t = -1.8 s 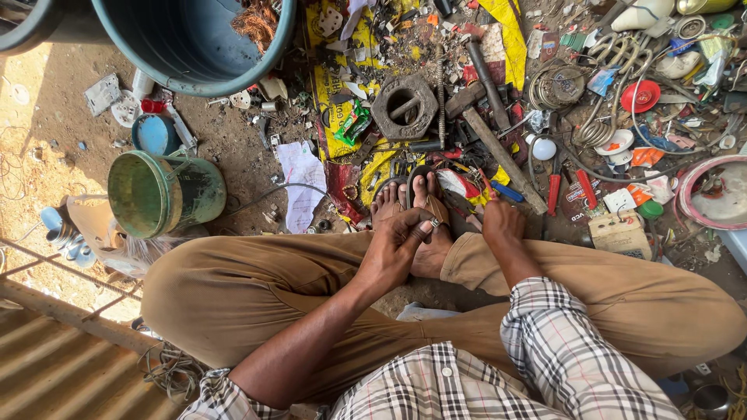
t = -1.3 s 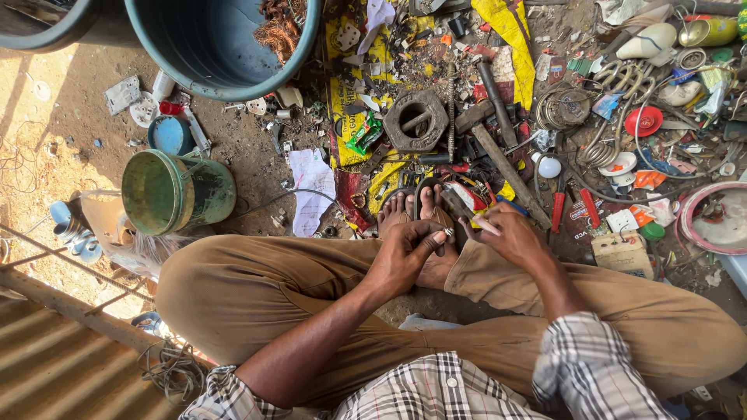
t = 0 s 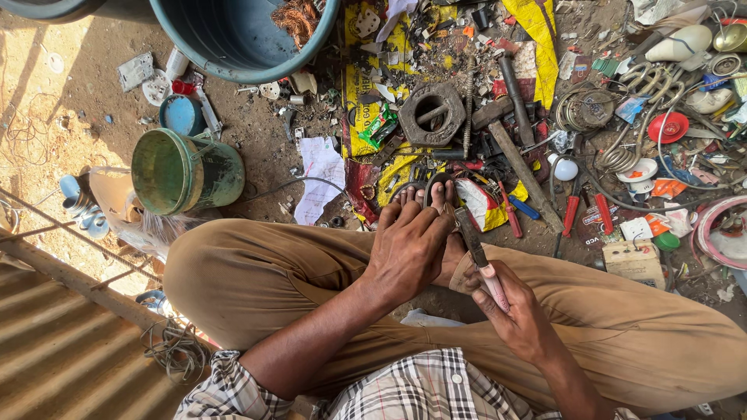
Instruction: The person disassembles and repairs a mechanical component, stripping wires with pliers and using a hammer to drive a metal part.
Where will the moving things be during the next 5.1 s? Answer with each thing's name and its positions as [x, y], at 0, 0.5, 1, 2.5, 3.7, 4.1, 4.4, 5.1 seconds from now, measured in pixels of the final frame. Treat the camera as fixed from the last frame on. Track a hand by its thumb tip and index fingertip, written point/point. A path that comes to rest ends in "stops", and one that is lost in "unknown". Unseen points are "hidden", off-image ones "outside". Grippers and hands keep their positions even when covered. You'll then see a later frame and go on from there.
pink-handled pliers: [481, 259] [480, 260] [483, 258] [480, 261] [491, 261] [496, 243] [480, 213] [480, 216]
small metal component with wire: [451, 212] [448, 212] [451, 213] [449, 212] [462, 226] [454, 225] [451, 222] [440, 168]
left hand: [433, 233]/[446, 196] [431, 238]/[442, 209] [436, 232]/[447, 213] [426, 242]/[442, 202] [453, 229]/[452, 226] [446, 218]/[447, 222] [444, 216]/[445, 232] [435, 163]/[437, 175]
right hand: [474, 291]/[469, 275] [471, 284]/[479, 279] [474, 285]/[477, 275] [469, 284]/[476, 280] [487, 294]/[479, 274] [488, 269]/[486, 259] [484, 235]/[491, 217] [528, 106]/[530, 97]

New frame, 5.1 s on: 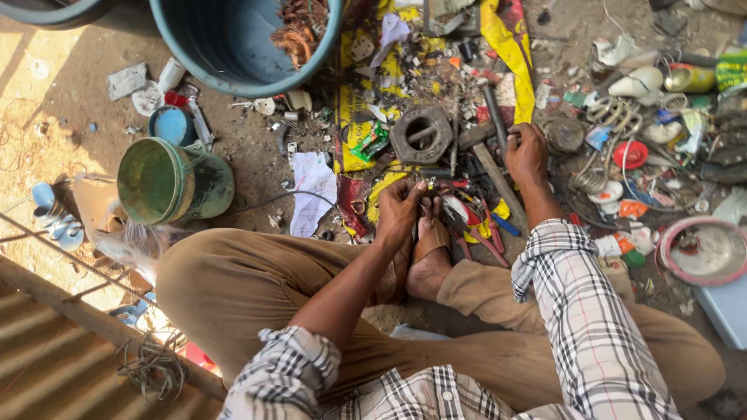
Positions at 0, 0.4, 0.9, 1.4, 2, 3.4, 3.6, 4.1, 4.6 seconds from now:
small metal component with wire: [428, 186] [403, 165] [404, 162] [404, 159] [403, 161] [406, 159] stops
dark steel chisel rod: [496, 119] [488, 104] [502, 81] [424, 124] [409, 138] [429, 163] [415, 155] [424, 144] [505, 123]
left hand: [423, 180]/[425, 192] [402, 158]/[407, 165] [399, 161]/[398, 163] [399, 160]/[399, 159] [398, 160]/[399, 161] [399, 160]/[401, 156] [395, 159]/[392, 149] stops
right hand: [507, 132]/[509, 124] [490, 113]/[501, 104] [520, 97]/[535, 73] [427, 147]/[436, 132] [424, 153]/[433, 138] [452, 176]/[447, 145] [440, 177]/[433, 150] [441, 165]/[441, 139] [513, 143]/[522, 121]

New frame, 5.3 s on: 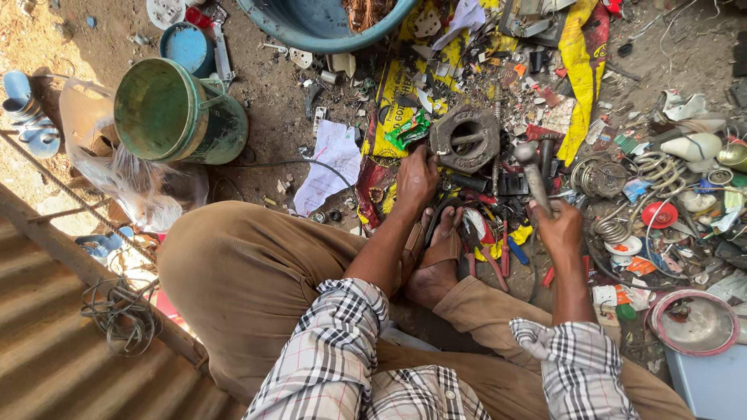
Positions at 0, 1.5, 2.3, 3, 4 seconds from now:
wooden-handled hammer: [536, 187] [478, 183] [536, 208] [500, 171] [485, 176]
right hand: [531, 201]/[541, 203] [489, 200]/[499, 216] [518, 218]/[513, 209] [505, 192]/[515, 216] [494, 191]/[501, 208]

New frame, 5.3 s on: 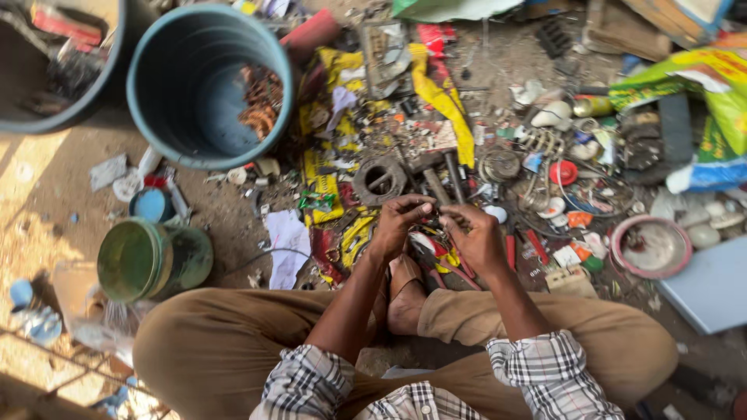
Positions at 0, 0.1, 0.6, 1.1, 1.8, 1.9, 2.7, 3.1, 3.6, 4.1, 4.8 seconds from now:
small metal component with wire: [434, 211] [452, 218] [526, 306] [549, 346] [547, 351] [546, 351] [556, 358] hidden hidden hidden hidden
thin wire piece with metal contact: hidden hidden [544, 324] [576, 369] [591, 380] [593, 381] [576, 374] hidden hidden hidden hidden
left hand: [430, 206]/[434, 201] [445, 218]/[451, 211] [516, 304]/[520, 294] [542, 342]/[549, 339] [542, 347]/[557, 340] [541, 346]/[556, 340] [545, 346]/[553, 350] [472, 287]/[480, 279] [435, 244]/[440, 234] [621, 404]/[655, 355] [469, 364]/[498, 334]
right hand: [444, 221]/[444, 205] [460, 234]/[462, 218] [543, 330]/[570, 314] [576, 379]/[623, 377] [595, 387]/[660, 406] [595, 389]/[665, 411] [584, 388]/[626, 382] outside outside [695, 159]/[707, 142] [428, 182]/[421, 180]

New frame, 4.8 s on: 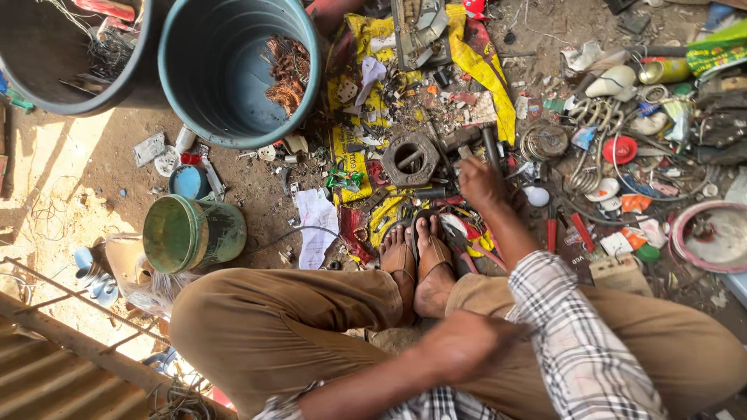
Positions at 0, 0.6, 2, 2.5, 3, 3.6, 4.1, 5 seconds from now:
left hand: [500, 351]/[533, 323] [388, 264]/[393, 241] unknown
right hand: [463, 160]/[455, 157] [444, 168]/[446, 167] outside unknown

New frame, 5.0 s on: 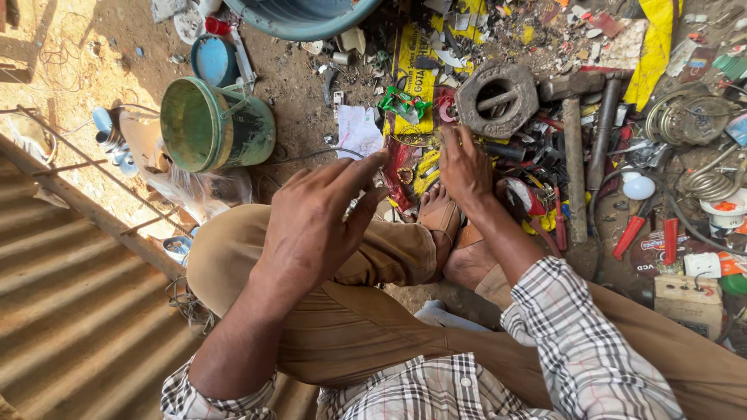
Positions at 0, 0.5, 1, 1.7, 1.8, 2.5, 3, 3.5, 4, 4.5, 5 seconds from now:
left hand: [374, 197]/[382, 155] [299, 153]/[286, 115] [336, 146]/[328, 117] [318, 177]/[296, 158] [312, 183]/[297, 162] [343, 186]/[330, 171] [336, 192]/[328, 178] [275, 148]/[254, 131] [233, 182]/[206, 136] [367, 222]/[373, 173] [361, 241]/[370, 189]
right hand: [439, 149]/[441, 134] [406, 176]/[403, 151] [448, 189]/[447, 165] [561, 219]/[566, 197] [562, 218]/[567, 196] [536, 214]/[542, 193] [530, 210]/[535, 191] [538, 196]/[546, 181] [560, 180]/[570, 167] [581, 182]/[592, 173] [652, 116]/[657, 110]

